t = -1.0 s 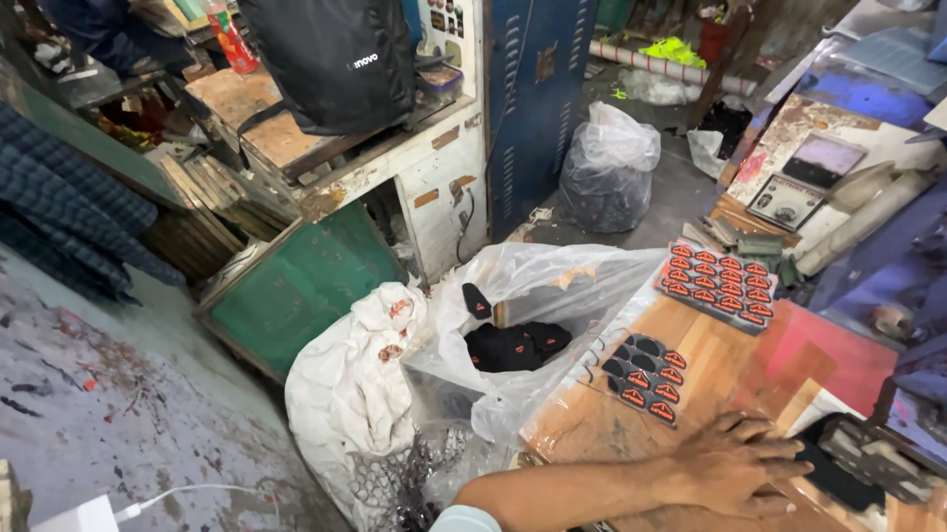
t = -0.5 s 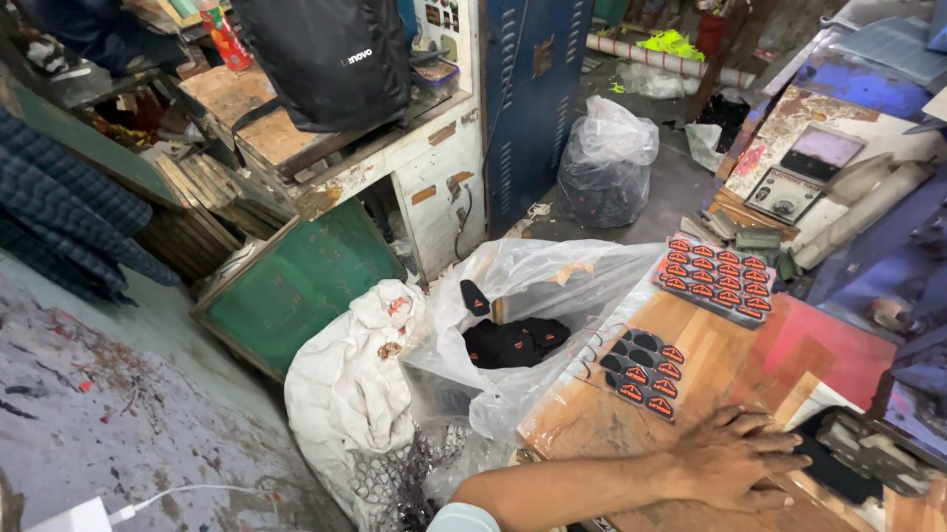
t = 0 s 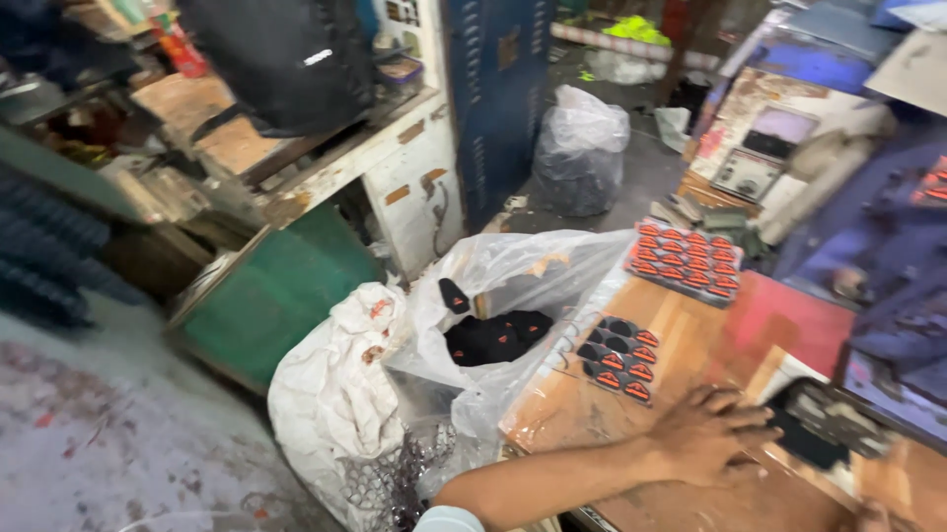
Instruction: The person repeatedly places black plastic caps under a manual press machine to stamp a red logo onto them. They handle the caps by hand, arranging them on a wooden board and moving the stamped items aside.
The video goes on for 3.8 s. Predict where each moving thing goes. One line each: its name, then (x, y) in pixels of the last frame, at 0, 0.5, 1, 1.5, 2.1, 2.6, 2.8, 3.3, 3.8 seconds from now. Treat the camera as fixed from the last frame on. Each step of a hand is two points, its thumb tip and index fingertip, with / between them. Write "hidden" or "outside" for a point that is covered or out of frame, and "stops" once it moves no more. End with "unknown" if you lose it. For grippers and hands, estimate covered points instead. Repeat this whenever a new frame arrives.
clear plastic sheet with red logo patches: hidden outside outside outside (774, 463) (785, 425) stops
left hand: (755, 474)/(776, 433) (747, 469)/(762, 424) (744, 463)/(760, 419) (733, 474)/(755, 430) (724, 471)/(754, 427) (728, 461)/(753, 423) (731, 462)/(753, 419) (733, 466)/(751, 424) (730, 467)/(752, 427)
right hand: (907, 498)/(894, 513) (853, 498)/(835, 531) (842, 489)/(827, 516) outside outside (818, 476)/(842, 462) (815, 481)/(841, 466) (819, 489)/(841, 465) (816, 481)/(834, 459)

